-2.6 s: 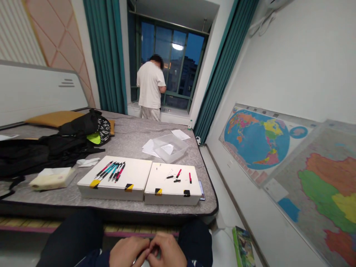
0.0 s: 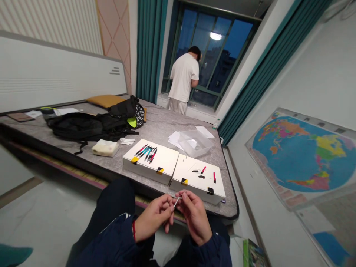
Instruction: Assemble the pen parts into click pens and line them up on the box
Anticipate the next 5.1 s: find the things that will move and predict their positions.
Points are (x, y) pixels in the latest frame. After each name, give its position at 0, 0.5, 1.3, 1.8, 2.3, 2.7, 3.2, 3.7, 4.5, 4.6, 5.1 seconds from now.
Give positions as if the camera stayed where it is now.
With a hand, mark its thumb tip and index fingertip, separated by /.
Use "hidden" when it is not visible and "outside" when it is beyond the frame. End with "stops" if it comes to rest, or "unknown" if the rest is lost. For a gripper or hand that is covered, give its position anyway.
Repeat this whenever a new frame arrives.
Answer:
white ink refill: (176, 202) (169, 205) (169, 208) (172, 211) (174, 216) (175, 214) (172, 208) (164, 205) (164, 214) (165, 214) (178, 218)
left hand: (177, 205)/(173, 209) (169, 210)/(165, 213) (172, 207)/(172, 211) (172, 210)/(169, 216) (176, 216)/(173, 220) (177, 215)/(175, 219) (174, 209)/(171, 212) (165, 206)/(164, 209) (170, 205)/(168, 208) (171, 206)/(168, 209) (183, 209)/(179, 212)
right hand: (184, 194)/(180, 194) (174, 200)/(171, 200) (171, 207)/(168, 210) (174, 211)/(170, 210) (178, 213)/(176, 216) (178, 212)/(176, 215) (200, 186)/(198, 187) (198, 175)/(199, 173) (196, 176)/(196, 174) (195, 176)/(195, 175) (205, 176)/(205, 175)

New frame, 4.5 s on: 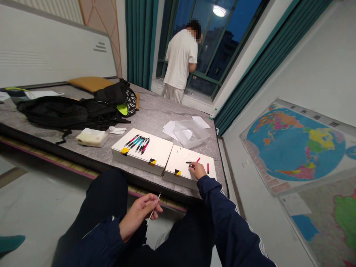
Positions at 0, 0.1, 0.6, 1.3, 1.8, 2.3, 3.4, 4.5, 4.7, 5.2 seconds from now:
white ink refill: (154, 209) (154, 210) (168, 213) (194, 209) (199, 210) (200, 211) (191, 211) (186, 209) stops
left hand: (159, 200)/(158, 202) (161, 201)/(158, 204) (174, 204)/(170, 206) (198, 204)/(193, 205) (203, 207)/(198, 208) (205, 207)/(198, 208) (197, 203)/(193, 205) (192, 203)/(187, 204) stops
right hand: (190, 167)/(190, 166) (189, 168)/(189, 166) (199, 167)/(198, 166) (198, 167)/(199, 167) (197, 166)/(197, 166) (198, 166)/(197, 166) (198, 169)/(197, 168) (199, 173)/(197, 170) (196, 171)/(196, 169) (193, 171)/(194, 173)

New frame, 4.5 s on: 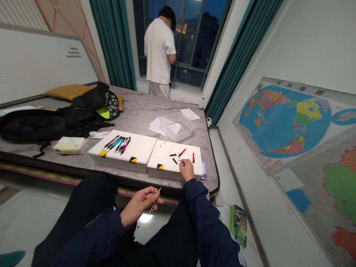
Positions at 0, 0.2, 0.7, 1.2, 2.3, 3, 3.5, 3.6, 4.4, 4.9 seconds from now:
white ink refill: (155, 201) (154, 202) (153, 202) (150, 201) (133, 195) (126, 194) (127, 180) (128, 169) (110, 203) (101, 203)
red pen barrel with black grip: (182, 153) (182, 153) (182, 153) (182, 153) (181, 154) (181, 150) (161, 170) (156, 177) hidden hidden
left hand: (160, 194)/(158, 196) (159, 194)/(157, 196) (159, 195)/(156, 197) (155, 194)/(154, 197) (138, 188)/(140, 189) (129, 185)/(130, 187) (129, 170)/(132, 171) (128, 163)/(132, 163) (114, 199)/(115, 206) (101, 194)/(104, 213)
right hand: (181, 164)/(180, 161) (178, 162)/(178, 161) (175, 163)/(176, 164) (182, 156)/(183, 157) (180, 148)/(182, 148) (179, 145)/(181, 145) (160, 165)/(164, 158) (153, 173)/(157, 168) (180, 152)/(180, 155) (173, 150)/(175, 149)

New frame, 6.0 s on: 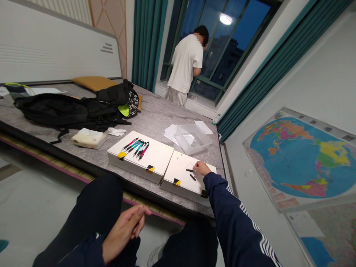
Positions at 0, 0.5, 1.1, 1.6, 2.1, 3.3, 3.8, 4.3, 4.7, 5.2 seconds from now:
white ink refill: hidden hidden (149, 235) (149, 242) (156, 257) hidden (149, 252) (145, 243) (145, 234) (147, 242)
red pen barrel with black grip: hidden hidden (167, 225) (168, 235) (177, 256) (181, 247) (170, 238) (166, 230) (164, 222) (163, 233)
left hand: (144, 207)/(149, 216) (157, 214)/(153, 234) (165, 241)/(158, 245) (165, 249)/(158, 257) (173, 265)/outside unknown
right hand: (193, 163)/(193, 164) (195, 194)/(193, 200) (176, 210)/(173, 217) (182, 223)/(180, 225) (193, 251)/(187, 251) (197, 231)/(194, 221) (207, 181)/(206, 178) (207, 175)/(206, 177) (187, 202)/(186, 199) (174, 222)/(173, 218)

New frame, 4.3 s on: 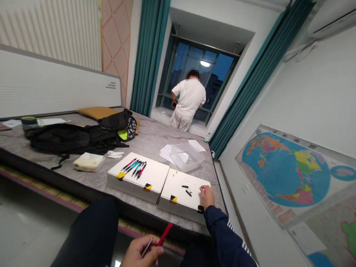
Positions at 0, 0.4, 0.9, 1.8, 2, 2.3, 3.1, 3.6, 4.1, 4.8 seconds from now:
white ink refill: (147, 248) (147, 239) (148, 247) outside outside (185, 263) outside hidden hidden hidden
red pen barrel with black grip: (165, 235) (163, 227) (163, 234) outside outside outside outside outside outside outside
left hand: (164, 244)/(160, 251) (162, 238)/(160, 245) (163, 246)/(159, 257) outside outside outside outside outside outside outside
right hand: (200, 187)/(200, 189) (181, 205)/(181, 203) (171, 220)/(170, 219) outside outside (200, 249)/(193, 249) (234, 264)/(228, 259) outside/(203, 264) (200, 264)/(195, 262) outside/(198, 262)

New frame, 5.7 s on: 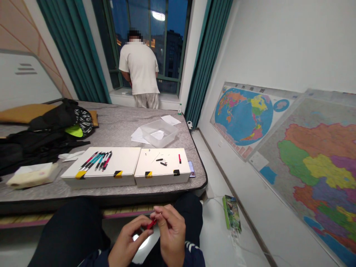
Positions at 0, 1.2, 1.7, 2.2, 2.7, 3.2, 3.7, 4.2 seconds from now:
red pen barrel with black grip: (151, 224) hidden hidden hidden hidden hidden (143, 231) hidden
left hand: (153, 231)/(153, 232) (143, 224)/(150, 224) (142, 230)/(147, 231) (140, 233)/(145, 233) (143, 235)/(149, 240) (143, 237)/(148, 239) (147, 239)/(151, 227) (148, 232)/(155, 226)
right hand: (156, 216)/(151, 212) (143, 222)/(137, 221) (138, 228)/(136, 228) (137, 232)/(138, 227) (143, 236)/(144, 235) (145, 235)/(142, 234) (150, 226)/(145, 230) (144, 233)/(138, 236)

